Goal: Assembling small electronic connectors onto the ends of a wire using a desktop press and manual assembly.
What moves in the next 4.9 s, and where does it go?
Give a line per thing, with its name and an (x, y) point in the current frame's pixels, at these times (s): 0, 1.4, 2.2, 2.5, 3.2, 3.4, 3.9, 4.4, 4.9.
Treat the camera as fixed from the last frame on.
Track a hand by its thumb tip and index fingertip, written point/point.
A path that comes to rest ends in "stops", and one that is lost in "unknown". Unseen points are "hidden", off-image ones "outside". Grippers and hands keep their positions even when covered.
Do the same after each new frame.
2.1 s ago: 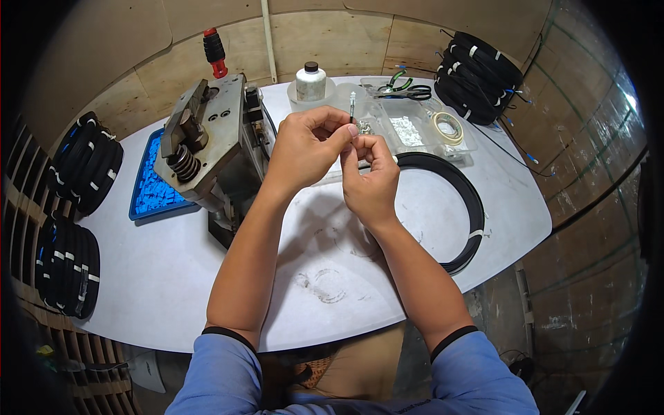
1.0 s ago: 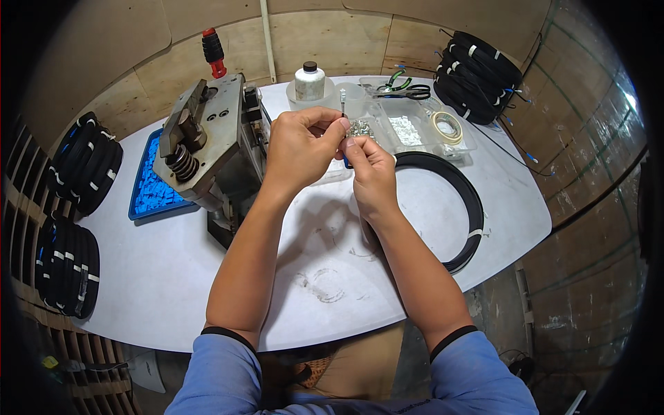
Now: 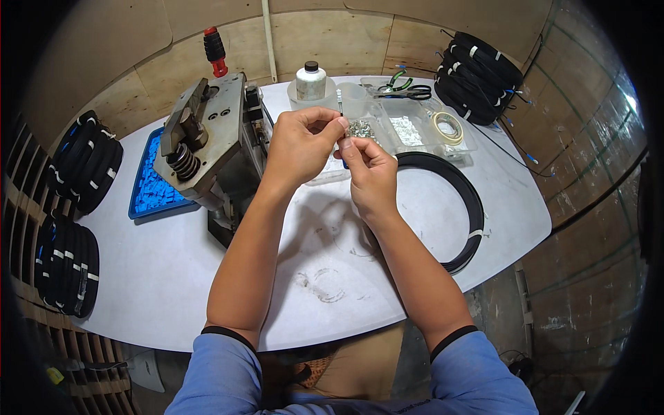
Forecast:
black cable with white connector tip: (341, 112) (343, 110) (360, 119) (357, 118) (346, 116) stops
left hand: (345, 122)/(342, 123) (348, 119)/(343, 122) (358, 129)/(359, 127) (358, 128)/(359, 129) (348, 125)/(344, 132) stops
right hand: (343, 140)/(337, 145) (341, 144)/(346, 143) (348, 141)/(355, 141) (348, 141)/(350, 142) (345, 138)/(341, 140) stops

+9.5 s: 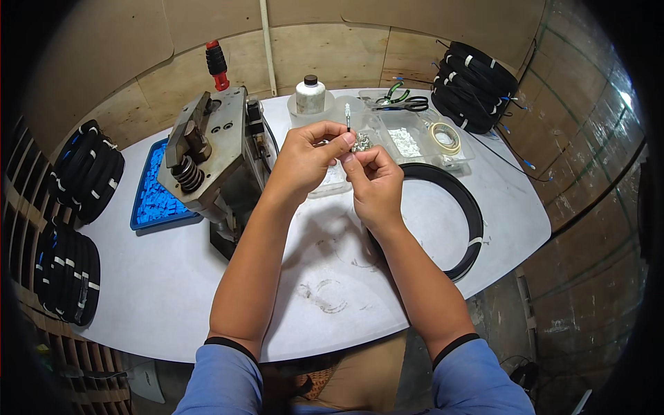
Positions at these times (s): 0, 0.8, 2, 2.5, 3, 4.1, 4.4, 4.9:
black cable with white connector tip: (349, 128) (349, 129) (351, 127) (350, 127) (353, 125) (373, 165) (368, 175) (369, 179)
left hand: (352, 137)/(351, 138) (350, 137)/(353, 139) (351, 134)/(357, 136) (355, 138)/(354, 138) (352, 131)/(351, 133) (98, 115)/(89, 102) (145, 153)/(146, 149) (199, 163)/(200, 155)
right hand: (345, 157)/(350, 163) (345, 155)/(347, 163) (355, 147)/(344, 157) (351, 153)/(348, 156) (352, 152)/(350, 157) (369, 175)/(366, 181) (366, 184)/(364, 191) (367, 190)/(365, 195)

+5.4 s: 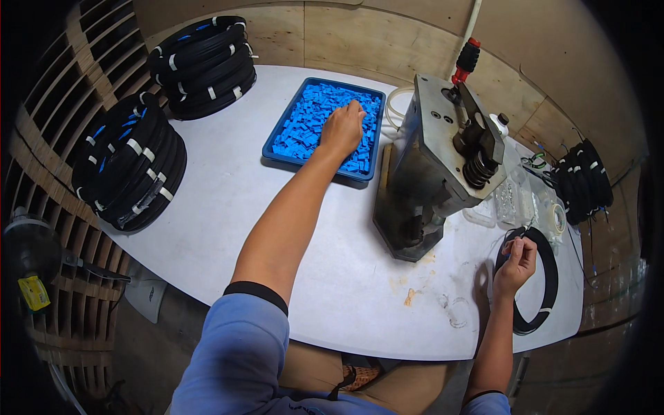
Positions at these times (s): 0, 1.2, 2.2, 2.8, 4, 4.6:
black cable with white connector tip: (524, 232) (526, 230) (526, 228) (526, 228) (538, 205) (536, 211)
small blue connector housing: hidden hidden hidden (376, 81) (547, 178) (541, 193)
left hand: (364, 116)/(358, 114) (363, 120)/(361, 110) (358, 118)/(361, 109) (378, 86)/(379, 75) (548, 181)/(546, 165) (542, 195)/(541, 183)
right hand: (518, 240)/(515, 242) (519, 239)/(517, 239) (521, 238)/(517, 238) (519, 234)/(516, 236) (535, 213)/(526, 212) (534, 216)/(525, 222)

